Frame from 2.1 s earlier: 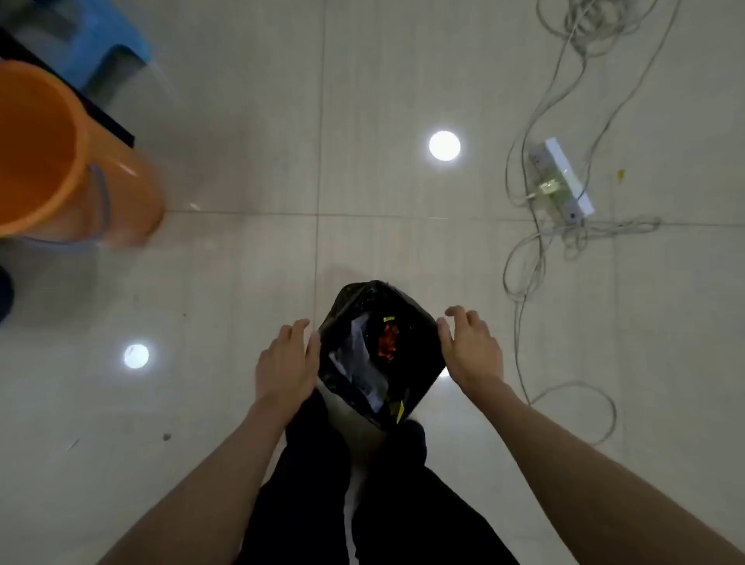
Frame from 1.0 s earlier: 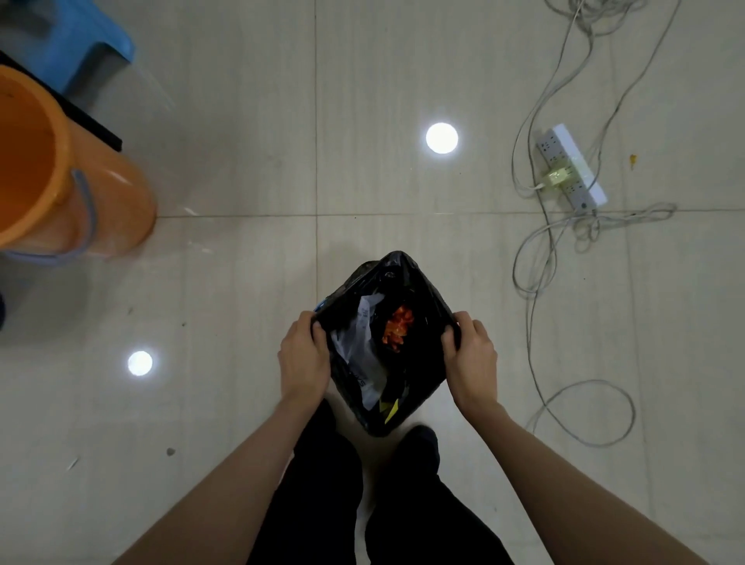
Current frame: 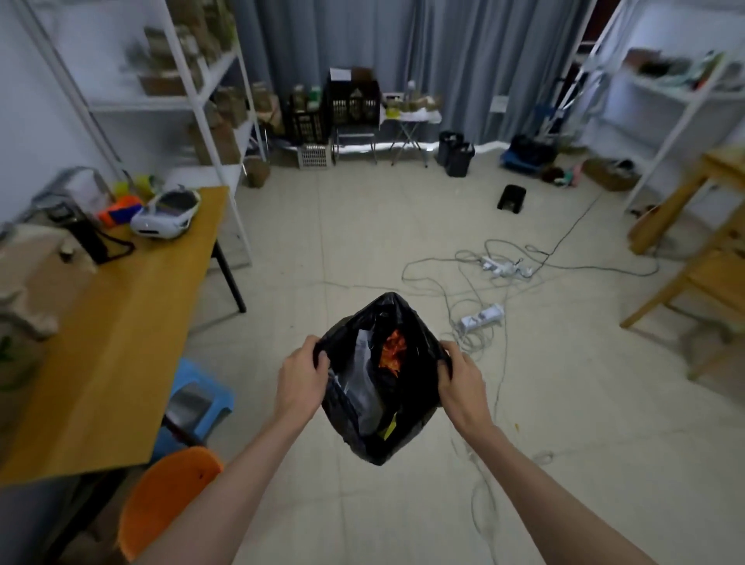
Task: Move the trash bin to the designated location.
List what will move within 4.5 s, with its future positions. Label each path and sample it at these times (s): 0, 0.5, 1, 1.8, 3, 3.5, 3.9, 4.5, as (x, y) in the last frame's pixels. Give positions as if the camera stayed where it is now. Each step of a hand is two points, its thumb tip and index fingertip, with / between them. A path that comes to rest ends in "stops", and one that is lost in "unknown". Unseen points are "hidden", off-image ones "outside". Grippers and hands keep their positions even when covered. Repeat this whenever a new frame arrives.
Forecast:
dark square trash bin: (382, 379) (408, 240) (392, 154) (382, 97) (433, 59) (475, 60) (499, 59) (524, 62)
black garbage bag with blue drawstring: (382, 379) (409, 240) (392, 153) (382, 96) (433, 59) (475, 60) (499, 59) (524, 62)
left hand: (320, 351)/(322, 352) (365, 225)/(368, 223) (359, 141)/(361, 143) (363, 88)/(364, 88) (424, 53)/(425, 53) (469, 54)/(469, 55) (494, 53)/(493, 54) (518, 58)/(517, 60)
right hand: (443, 361)/(435, 349) (453, 229)/(450, 221) (427, 146)/(426, 143) (409, 94)/(408, 94) (454, 62)/(454, 62) (495, 61)/(495, 63) (518, 60)/(519, 61) (541, 63)/(541, 65)

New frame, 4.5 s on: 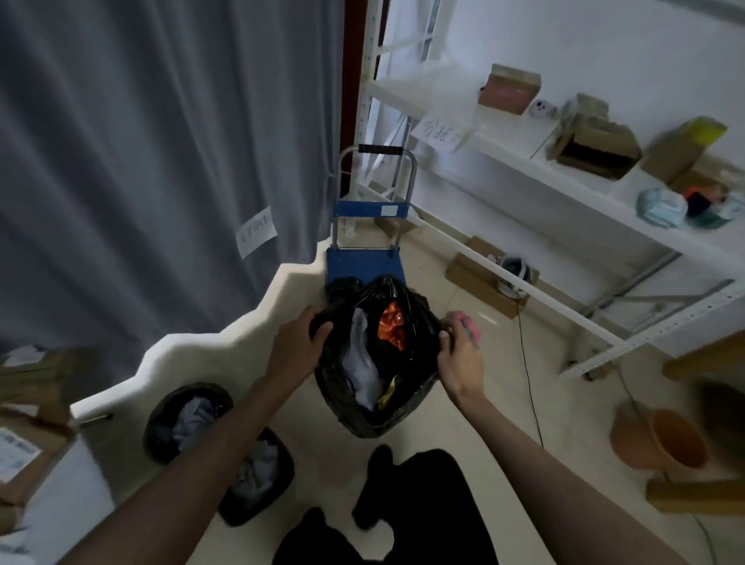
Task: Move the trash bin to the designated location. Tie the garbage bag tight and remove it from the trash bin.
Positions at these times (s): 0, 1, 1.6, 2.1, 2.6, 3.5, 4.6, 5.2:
dark square trash bin: (377, 356) (350, 355) (327, 406) (326, 409) (338, 416) (349, 411) (368, 433) (366, 435)
black garbage bag with blue drawstring: (377, 356) (343, 367) (322, 407) (315, 404) (323, 409) (331, 408) (346, 428) (343, 427)
left hand: (331, 320)/(326, 318) (317, 382)/(302, 383) (302, 424)/(291, 426) (291, 420)/(286, 420) (300, 422)/(294, 426) (312, 384)/(306, 380) (324, 408)/(324, 405) (313, 415)/(311, 412)
right hand: (446, 335)/(440, 327) (361, 329)/(355, 327) (337, 375)/(330, 371) (329, 372)/(324, 370) (335, 375)/(331, 372) (348, 371)/(350, 379) (342, 390)/(340, 393) (348, 383)/(348, 385)

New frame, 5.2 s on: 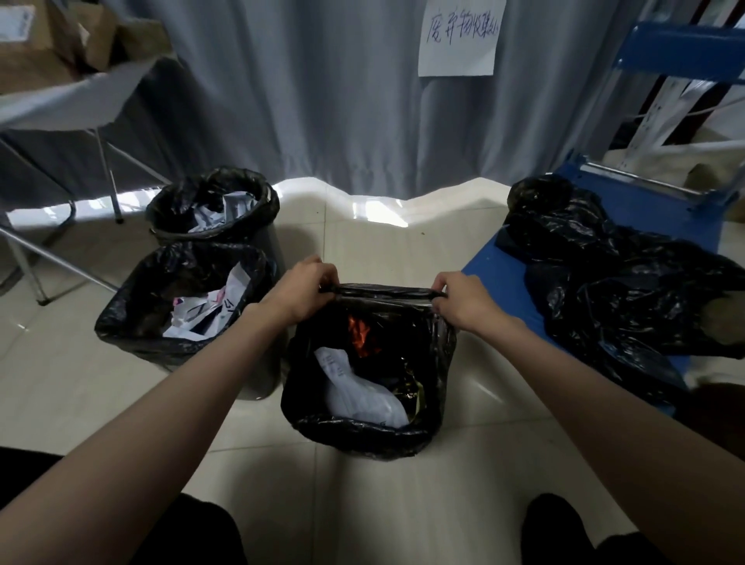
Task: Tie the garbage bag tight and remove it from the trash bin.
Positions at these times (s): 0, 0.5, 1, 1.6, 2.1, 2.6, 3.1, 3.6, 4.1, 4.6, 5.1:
dark square trash bin: (368, 379) (370, 378) (378, 358) stops
black garbage bag with blue drawstring: (368, 369) (370, 371) (378, 345) (381, 343) (378, 345) (381, 330) (387, 315) (387, 315) (389, 313) (385, 318) (384, 322)
left hand: (333, 295)/(334, 288) (310, 300)/(319, 296) (318, 286)/(319, 269) (306, 296)/(300, 289) (436, 391)/(419, 373) (425, 365)/(415, 361) (460, 370)/(433, 338) (426, 359)/(428, 331) (424, 342)/(419, 340) (360, 400)/(368, 374) (346, 300)/(328, 302)
right hand: (437, 297)/(435, 298) (425, 324)/(434, 322) (428, 303)/(442, 296) (453, 334)/(449, 328) (441, 341)/(442, 333) (460, 364)/(461, 359) (469, 314)/(482, 311) (466, 321)/(473, 314) (473, 318)/(479, 312) (446, 303)/(459, 305) (440, 309)/(451, 310)

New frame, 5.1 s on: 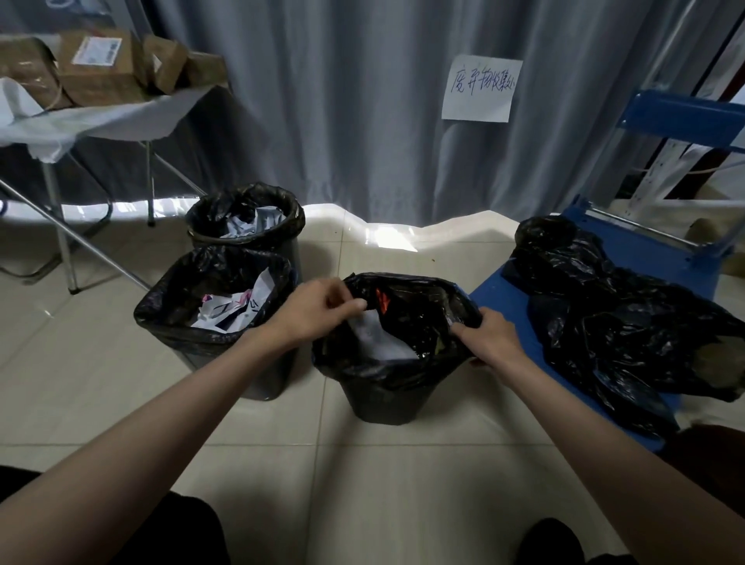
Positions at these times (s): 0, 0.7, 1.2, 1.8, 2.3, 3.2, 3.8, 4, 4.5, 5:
black garbage bag with blue drawstring: (396, 331) (389, 330) (393, 328) (390, 321) (387, 307) (392, 311) (392, 312) (392, 310) (396, 314) (397, 317)
left hand: (364, 307)/(348, 308) (328, 325)/(320, 314) (335, 273)/(330, 286) (358, 259)/(346, 246) (336, 252)/(311, 246) (413, 249)/(423, 223) (435, 225)/(437, 229) (443, 207)/(442, 211) (432, 261)/(438, 248) (419, 281)/(421, 262)
right hand: (447, 324)/(457, 327) (457, 319)/(462, 320) (458, 297)/(454, 303) (446, 286)/(442, 284) (450, 270)/(467, 273) (455, 272)/(455, 268) (448, 298)/(458, 294) (440, 289)/(450, 286) (449, 247)/(447, 254) (456, 234)/(454, 236)

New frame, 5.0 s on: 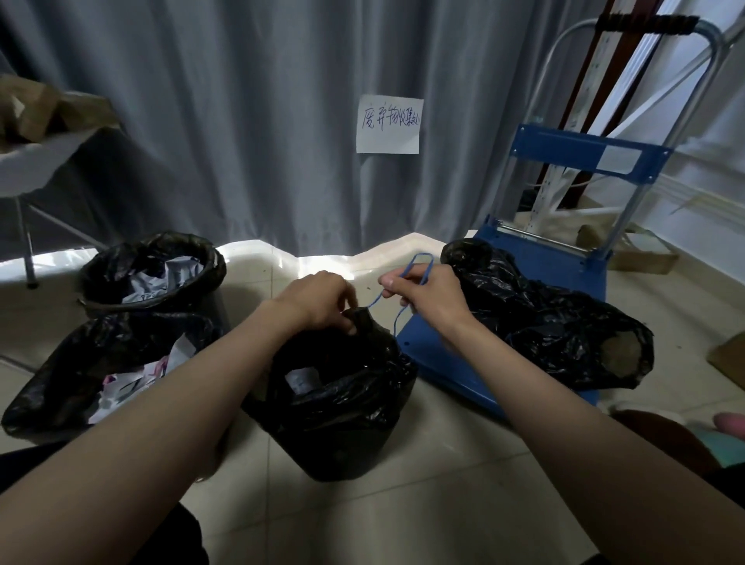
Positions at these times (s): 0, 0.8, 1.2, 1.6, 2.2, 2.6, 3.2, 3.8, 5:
black garbage bag with blue drawstring: (335, 372) (335, 370) (334, 374) (323, 387) (326, 395) (325, 397) (333, 392) (328, 397) (322, 394)
left hand: (354, 328)/(354, 307) (356, 273)/(350, 274) (331, 303)/(319, 304) (277, 387)/(273, 382) (288, 356)/(284, 351) (293, 311)/(287, 312) (293, 355)/(294, 341) (322, 353)/(317, 339) (283, 359)/(266, 362)
right hand: (384, 280)/(382, 282) (403, 360)/(410, 358) (360, 340)/(373, 349) (288, 438)/(295, 422) (294, 406)/(309, 396) (278, 351)/(286, 337) (302, 325)/(305, 329) (317, 275)/(319, 280) (344, 371)/(328, 344)

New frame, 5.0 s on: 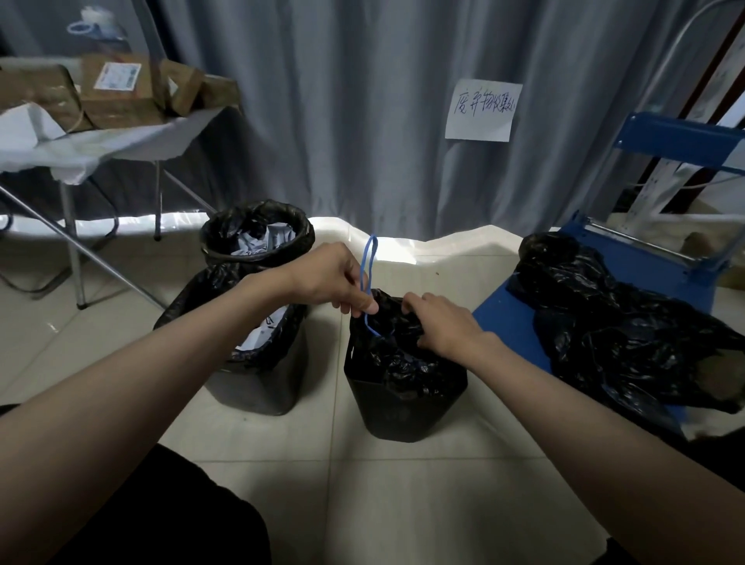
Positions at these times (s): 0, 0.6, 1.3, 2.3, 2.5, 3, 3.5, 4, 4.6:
black garbage bag with blue drawstring: (403, 350) (406, 343) (411, 338) stops
left hand: (377, 309)/(363, 310) (380, 283)/(367, 285) (411, 232)/(406, 235) (422, 272)/(415, 261) (426, 276)/(419, 275) (419, 275)/(418, 265) (424, 276)/(423, 280) (406, 264)/(400, 273) (418, 265)/(407, 273)
right hand: (420, 336)/(408, 309) (435, 240)/(423, 257) (411, 240)/(398, 237) (416, 257)/(416, 253) (415, 258)/(421, 256) (426, 247)/(423, 264) (420, 256)/(425, 257) (407, 285)/(408, 283) (428, 246)/(444, 263)

